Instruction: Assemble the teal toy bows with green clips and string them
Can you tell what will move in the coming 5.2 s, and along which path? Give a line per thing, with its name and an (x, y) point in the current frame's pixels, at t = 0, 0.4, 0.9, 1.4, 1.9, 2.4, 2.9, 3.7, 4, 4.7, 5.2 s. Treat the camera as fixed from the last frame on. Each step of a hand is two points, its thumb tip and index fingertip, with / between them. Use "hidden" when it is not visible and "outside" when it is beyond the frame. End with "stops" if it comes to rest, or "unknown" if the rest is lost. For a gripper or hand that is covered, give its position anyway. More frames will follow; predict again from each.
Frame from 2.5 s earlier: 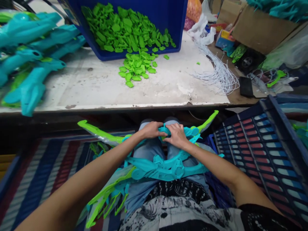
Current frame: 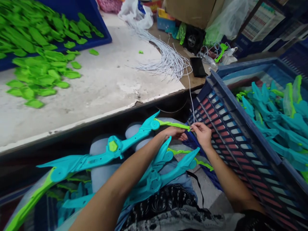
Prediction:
teal toy bow with green tips: (114, 148) (114, 147) (114, 147) (108, 145) (115, 147) (116, 147) (111, 144) (110, 144) (109, 147) (65, 181) (84, 172)
white string: (191, 99) (191, 101) (190, 105) (188, 128) (172, 128) (103, 172) (52, 201) (82, 167) outside outside outside
left hand: (187, 131)/(186, 135) (188, 130)/(186, 135) (190, 132)/(188, 136) (152, 129)/(150, 130) (153, 126)/(154, 128) outside outside outside outside outside outside
right hand: (192, 125)/(192, 125) (192, 126)/(192, 126) (191, 128)/(189, 129) (186, 132)/(190, 120) (188, 128)/(190, 114) (178, 121)/(176, 113) (110, 153)/(91, 152) (109, 150)/(97, 147) (107, 152)/(98, 149) outside outside

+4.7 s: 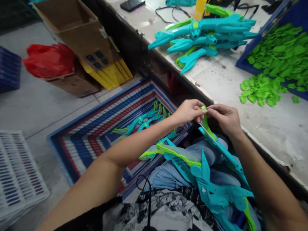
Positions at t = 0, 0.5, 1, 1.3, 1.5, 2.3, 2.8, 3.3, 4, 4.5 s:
teal toy bow with green tips: (230, 159) (227, 159) (240, 167) (244, 171) (247, 175) (253, 180) (252, 179) (247, 185) (238, 160) (171, 122)
white string: (217, 144) (205, 107) (276, 187) (277, 192) (279, 194) (284, 193) (284, 199) (210, 113) (243, 150) (146, 85)
left hand: (207, 112)/(205, 110) (198, 115)/(198, 114) (200, 108)/(198, 110) (208, 109)/(203, 110) (209, 112)/(202, 113) (203, 110)/(204, 112) (208, 116)/(207, 115) (210, 119)/(204, 121) (231, 133)/(233, 128) (158, 124)/(169, 106)
right hand: (207, 111)/(206, 110) (221, 95)/(221, 97) (201, 118)/(199, 119) (207, 111)/(203, 110) (206, 110)/(201, 106) (205, 112)/(200, 110) (208, 113)/(202, 112) (208, 120)/(203, 119) (241, 171)/(240, 160) (231, 135)/(232, 122)

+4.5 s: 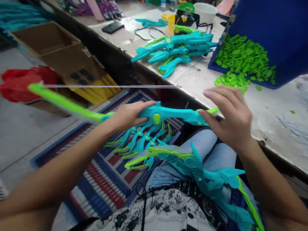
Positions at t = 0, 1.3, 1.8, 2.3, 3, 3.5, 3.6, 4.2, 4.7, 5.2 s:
teal toy bow with green tips: (157, 116) hidden (175, 152) stops
teal toy bow with green tips: (212, 180) (212, 171) (222, 161) (220, 150) (214, 152) (211, 145) (210, 146) (213, 147) (216, 149) (222, 148)
small green clip: hidden hidden hidden hidden hidden hidden hidden (243, 109) (251, 125) (252, 129)
bunch of green clips: (233, 82) (233, 82) (233, 82) (233, 82) (233, 82) (228, 90) (228, 100) (233, 102) stops
right hand: (199, 114)/(199, 104) (197, 159)/(198, 154) (213, 140)/(212, 137) (195, 135)/(194, 134) (224, 172)/(221, 167) (222, 91)/(224, 88) (223, 98)/(227, 93) (246, 109)/(241, 110) (259, 127)/(253, 122) (253, 131)/(247, 128)

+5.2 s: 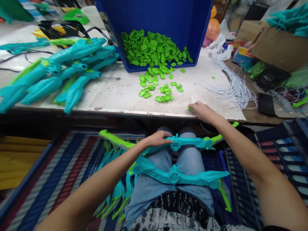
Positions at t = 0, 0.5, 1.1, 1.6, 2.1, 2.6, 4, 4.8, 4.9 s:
small green clip: (191, 108) (183, 132) (179, 145) (177, 147) hidden hidden hidden hidden hidden
small green clip: (180, 90) (180, 90) (180, 90) (180, 90) (180, 89) (189, 106) (177, 142) stops
small green clip: hidden hidden hidden hidden hidden hidden hidden (170, 94) (180, 98)
left hand: (172, 141)/(172, 141) (176, 139)/(174, 139) (179, 144)/(177, 138) (179, 145)/(177, 137) (173, 147)/(181, 139) (178, 149)/(176, 130) (178, 138)/(178, 136) (173, 178)/(170, 168) (176, 176)/(173, 169)
right hand: (192, 110)/(188, 110) (184, 135)/(182, 131) (178, 149)/(176, 144) (176, 149)/(178, 137) (180, 92)/(180, 88) (189, 102)/(186, 100) (175, 144)/(176, 131) (172, 98)/(167, 93) (181, 101)/(178, 96)

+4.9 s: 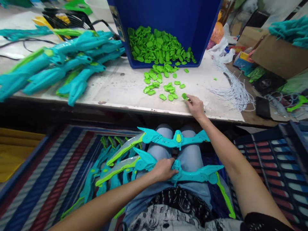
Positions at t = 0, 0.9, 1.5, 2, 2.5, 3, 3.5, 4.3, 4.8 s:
teal toy bow with green tips: (176, 171) (180, 167) (180, 166) (180, 168) (179, 163) stops
small green clip: (185, 97) (187, 114) (190, 127) (180, 166) (179, 168) (182, 163) hidden hidden hidden
small green clip: (182, 86) (182, 86) (182, 86) (182, 86) (182, 86) (181, 96) (192, 106) (180, 169) (181, 168)
left hand: (178, 171)/(174, 165) (180, 164)/(178, 164) (180, 165)/(179, 164) (183, 164)/(180, 165) (182, 164)/(177, 164) (174, 171)/(181, 158) (182, 165)/(178, 164) (182, 162)/(181, 164) (182, 169)/(178, 163)
right hand: (185, 100)/(183, 95) (193, 113)/(184, 112) (189, 133)/(187, 129) (181, 171)/(178, 170) (178, 171)/(177, 154) (181, 96)/(179, 93) (195, 105)/(193, 105) (182, 174)/(178, 169) (180, 171)/(180, 162)

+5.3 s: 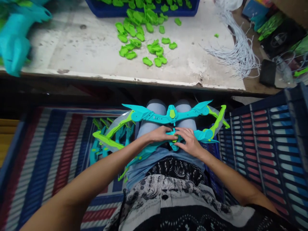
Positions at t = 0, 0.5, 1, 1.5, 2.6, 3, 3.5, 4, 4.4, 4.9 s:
teal toy bow with green tips: (172, 115) (172, 115) (172, 115) (172, 115) (166, 115) stops
teal toy bow with green tips: (174, 138) (174, 141) (174, 140) (173, 143) (166, 142) stops
white string: hidden hidden hidden hidden (244, 105) (229, 122) (228, 115) (227, 116) (229, 123) hidden
white string: hidden hidden hidden hidden (239, 103) (224, 127) (218, 113) (218, 114) (215, 116) (216, 117)
small green clip: (175, 140) (175, 142) (174, 144) (171, 138) (167, 141) stops
left hand: (178, 138)/(173, 138) (177, 130)/(171, 139) (178, 141)/(171, 138) (167, 146)/(175, 139) (170, 124)/(170, 115) (212, 162)/(212, 160) (220, 161)/(220, 162) (224, 165)/(221, 165) (214, 163)/(212, 167) unknown
right hand: (174, 143)/(173, 135) (176, 147)/(173, 141) (173, 145)/(173, 134) (182, 145)/(178, 138) (237, 131)/(236, 134) (227, 173)/(224, 176) (228, 163)/(224, 161) (226, 164)/(222, 162) (227, 162)/(222, 159) (231, 162)/(227, 162)

